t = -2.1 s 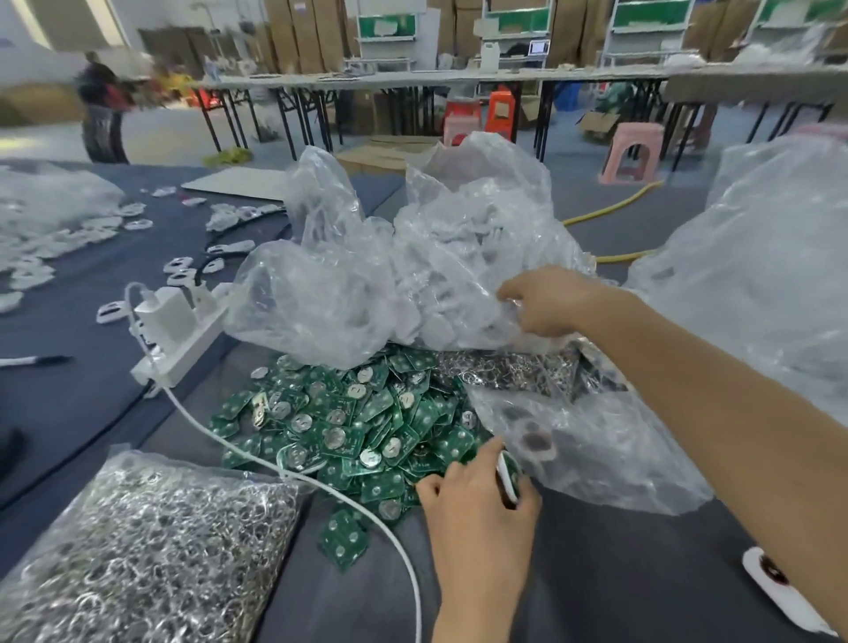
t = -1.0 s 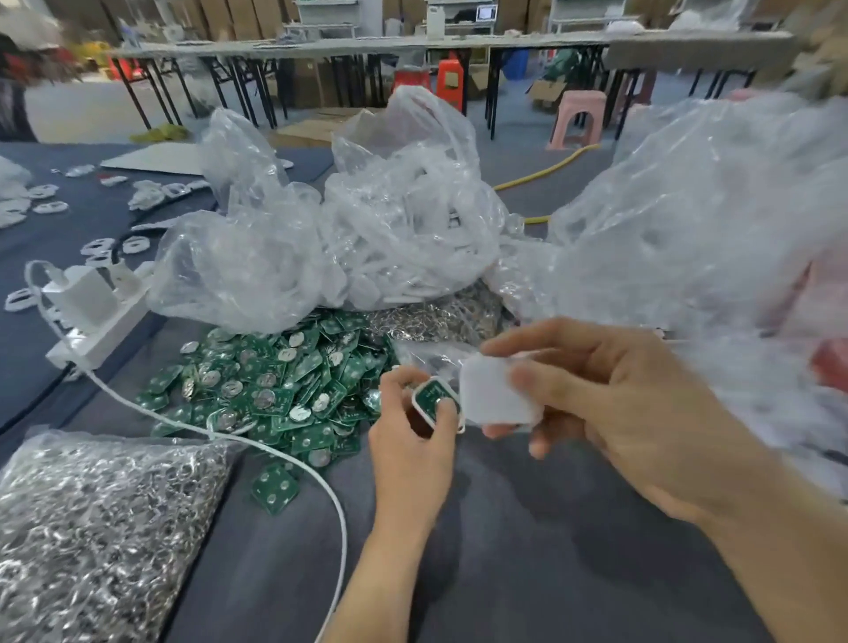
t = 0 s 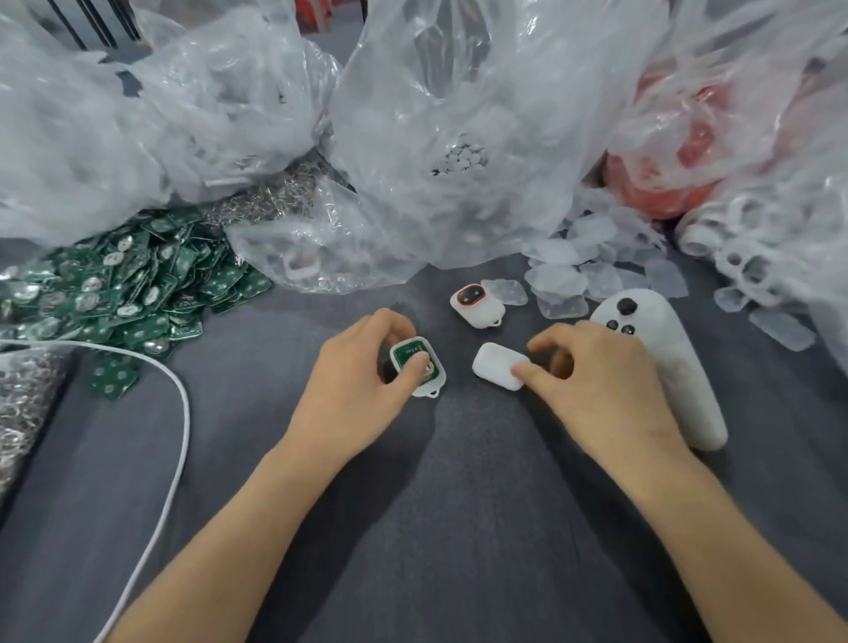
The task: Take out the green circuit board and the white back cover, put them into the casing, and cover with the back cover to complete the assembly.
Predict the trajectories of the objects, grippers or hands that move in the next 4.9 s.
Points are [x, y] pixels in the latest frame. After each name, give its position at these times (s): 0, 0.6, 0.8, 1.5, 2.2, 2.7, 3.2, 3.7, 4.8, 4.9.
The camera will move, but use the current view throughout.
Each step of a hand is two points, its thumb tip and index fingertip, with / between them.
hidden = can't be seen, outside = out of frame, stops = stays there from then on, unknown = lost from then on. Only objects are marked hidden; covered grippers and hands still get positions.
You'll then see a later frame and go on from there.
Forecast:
white device casing with red ring and black button: [419, 366] [423, 378] [421, 378] [418, 371] [430, 373] [433, 363] [447, 380] [444, 382] [452, 389] [451, 390]
green circuit board: [415, 361] [420, 375] [421, 376] [416, 371] [430, 371] [436, 362] [444, 382] hidden hidden hidden
white back cover: [501, 366] [465, 351] [463, 357] [499, 338] [499, 340] [490, 355] [467, 373] [460, 377] [468, 384] [467, 385]
left hand: [419, 355]/[414, 346] [430, 333]/[440, 345] [438, 341]/[440, 353] [457, 399]/[415, 348] [454, 402]/[434, 367] [449, 396]/[442, 312] [434, 400]/[447, 314] [441, 400]/[453, 318] [448, 407]/[464, 350] [449, 406]/[467, 351]
right hand: [509, 361]/[521, 346] [465, 369]/[461, 304] [462, 375]/[455, 309] [492, 362]/[492, 316] [490, 362]/[490, 315] [486, 381]/[475, 329] [465, 397]/[456, 345] [453, 400]/[444, 356] [463, 412]/[457, 366] [461, 414]/[456, 370]

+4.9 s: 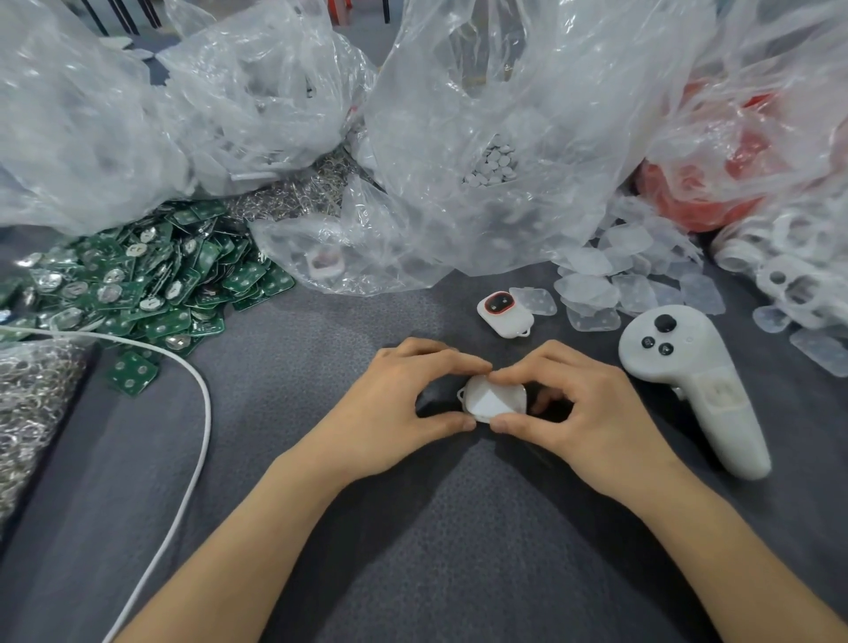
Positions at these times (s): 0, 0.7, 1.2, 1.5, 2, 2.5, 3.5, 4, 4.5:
white device casing with red ring and black button: [477, 402] [494, 386] [498, 380] [499, 378] [498, 379] [501, 381] [506, 384] [504, 387] [493, 387]
white back cover: [494, 398] [506, 382] [509, 376] [509, 370] [506, 375] [511, 371] [547, 353] stops
left hand: [473, 418]/[494, 362] [493, 405]/[500, 356] [500, 397]/[507, 342] [493, 387]/[503, 343] [482, 381]/[499, 356] [500, 393]/[514, 355] [481, 396]/[501, 361] [492, 383]/[498, 363] [491, 389]/[494, 372]
right hand: [487, 428]/[484, 382] [518, 378]/[512, 348] [514, 379]/[503, 349] [516, 390]/[505, 345] [519, 378]/[508, 341] [511, 397]/[505, 347] [509, 398]/[503, 371] [500, 398]/[497, 372] [504, 393]/[514, 351]

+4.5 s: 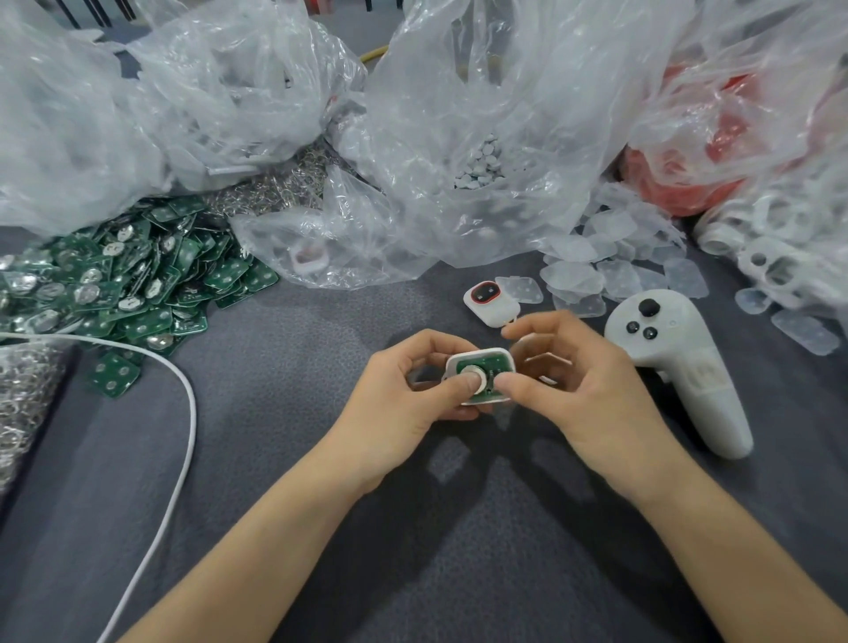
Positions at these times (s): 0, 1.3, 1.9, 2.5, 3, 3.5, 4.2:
white device casing with red ring and black button: [480, 377] [482, 395] [501, 396] [493, 379] [476, 369] [464, 373] [464, 386]
green circuit board: [482, 375] [486, 394] [502, 393] [493, 377] [477, 368] [467, 373] hidden
white back cover: [533, 341] [533, 341] [533, 341] [533, 341] [541, 350] [511, 351] [479, 383]
left hand: [478, 379]/[481, 361] [482, 394]/[480, 387] [496, 400]/[492, 393] [491, 383]/[480, 379] [470, 370]/[465, 364] [453, 370]/[482, 356] [456, 389]/[500, 363]
right hand: [491, 382]/[499, 340] [494, 387]/[493, 379] [503, 382]/[495, 383] [503, 382]/[497, 379] [533, 357]/[532, 311] [494, 373]/[503, 334] [462, 410]/[463, 369]

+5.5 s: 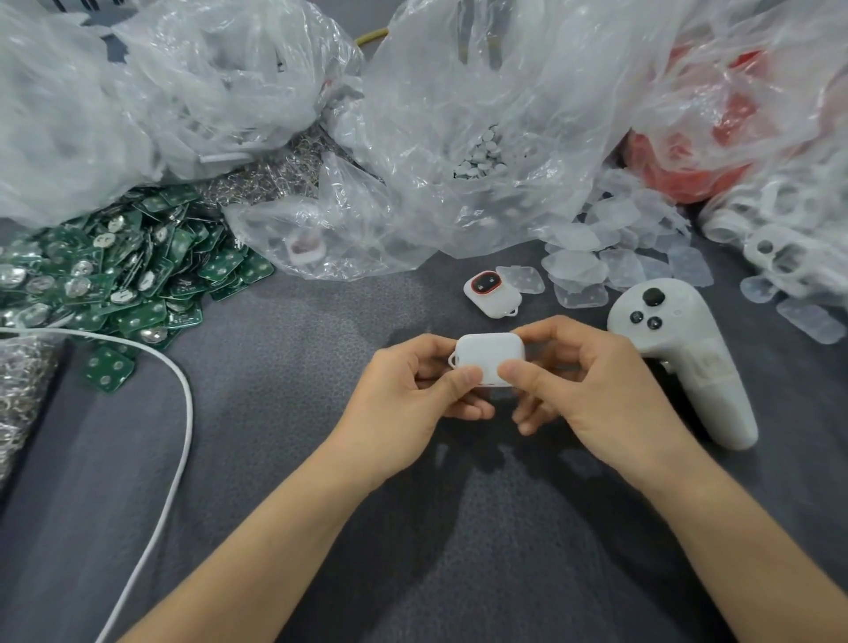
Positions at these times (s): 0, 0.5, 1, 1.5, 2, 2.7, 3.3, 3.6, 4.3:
white device casing with red ring and black button: [482, 363] [483, 365] [494, 394] [494, 364] [493, 345] [491, 351] [493, 381] [486, 388] [499, 349]
white back cover: [490, 359] [491, 361] [497, 391] [498, 360] [495, 341] hidden hidden hidden hidden
left hand: [474, 371]/[484, 359] [477, 366]/[480, 369] [483, 360]/[479, 405] [494, 369]/[492, 391] [490, 357]/[492, 345] [483, 366]/[480, 345] [491, 365]/[482, 369] [483, 368]/[478, 378] [310, 222]/[324, 228]
right hand: [496, 368]/[499, 343] [498, 360]/[511, 354] [492, 357]/[469, 375] [502, 346]/[486, 358] [504, 345]/[487, 331] [498, 364]/[481, 324] [498, 369]/[476, 351] [493, 377]/[468, 357] [480, 387]/[475, 337]

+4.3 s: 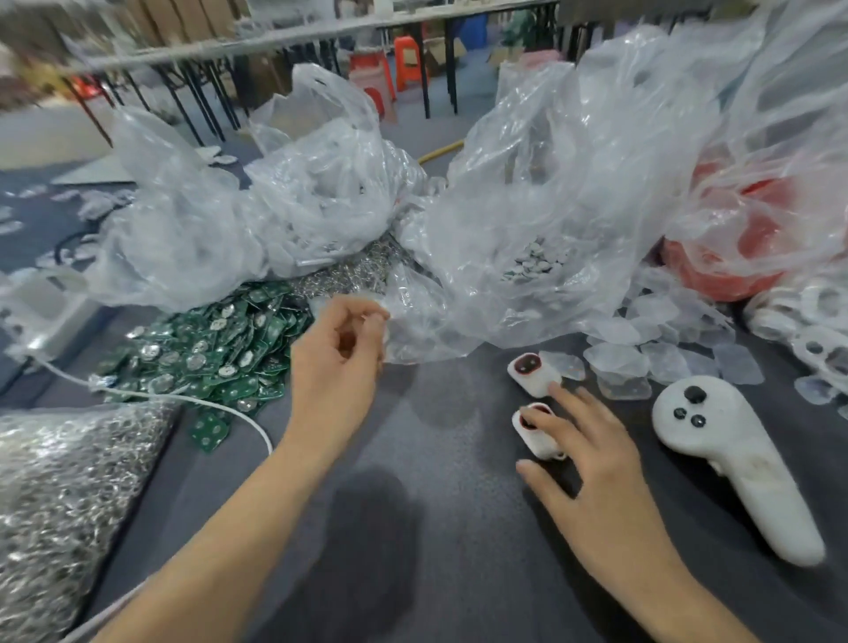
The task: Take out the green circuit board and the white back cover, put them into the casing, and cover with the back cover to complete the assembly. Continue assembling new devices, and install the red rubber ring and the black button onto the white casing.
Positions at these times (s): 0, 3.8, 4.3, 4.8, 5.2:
white device casing with red ring and black button: [539, 432] hidden hidden [576, 387] [576, 387]
empty white casing with holes: hidden hidden hidden [485, 406] [464, 396]

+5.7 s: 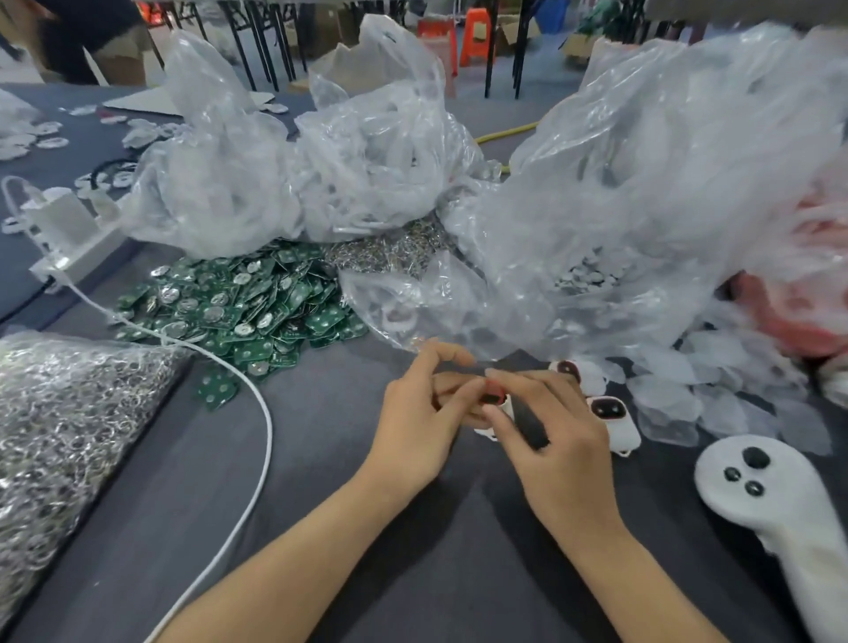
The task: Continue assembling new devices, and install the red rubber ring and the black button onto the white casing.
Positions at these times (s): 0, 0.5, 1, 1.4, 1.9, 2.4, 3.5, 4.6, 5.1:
empty white casing with holes: [497, 419] [497, 419] [498, 425] [495, 424] [491, 427] [492, 428] [492, 427] [489, 425] [480, 422]
red rubber ring: [493, 390] [535, 382] [500, 400] [501, 404] [503, 404] [498, 405] [504, 407] [504, 414] [495, 416]
left hand: [477, 381]/[475, 368] [486, 402]/[480, 345] [491, 407]/[495, 359] [485, 406]/[495, 378] [476, 407]/[496, 403] [475, 411]/[491, 408] [482, 409]/[494, 402] [494, 418]/[499, 411] [498, 432]/[507, 401]
right hand: [487, 405]/[491, 373] [516, 390]/[539, 368] [508, 410]/[498, 400] [498, 412]/[496, 385] [494, 413]/[495, 387] [504, 410]/[494, 393] [497, 414]/[502, 402] [508, 412]/[498, 404] [501, 430]/[499, 428]

